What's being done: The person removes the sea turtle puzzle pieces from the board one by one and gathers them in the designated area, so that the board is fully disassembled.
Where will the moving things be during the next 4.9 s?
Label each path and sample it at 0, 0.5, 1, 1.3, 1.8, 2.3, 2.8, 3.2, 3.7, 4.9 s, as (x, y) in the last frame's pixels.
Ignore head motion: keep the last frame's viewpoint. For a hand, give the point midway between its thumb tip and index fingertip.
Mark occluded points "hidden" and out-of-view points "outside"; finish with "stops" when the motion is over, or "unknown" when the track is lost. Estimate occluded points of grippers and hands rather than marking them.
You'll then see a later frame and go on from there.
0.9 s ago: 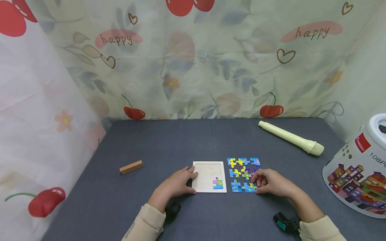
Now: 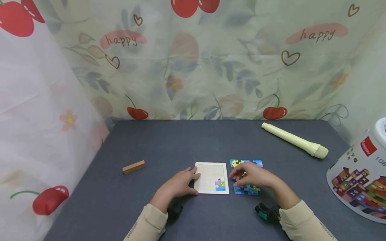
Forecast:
pink and blue corner puzzle piece: (220, 185) (220, 185) (220, 185) (220, 185) (220, 185) (220, 185) (220, 185) (223, 186) (241, 187) (267, 188)
right hand: (231, 180) (219, 179) (218, 179) (218, 180) (219, 180) (219, 180) (218, 178) (221, 179) (238, 180) (264, 180)

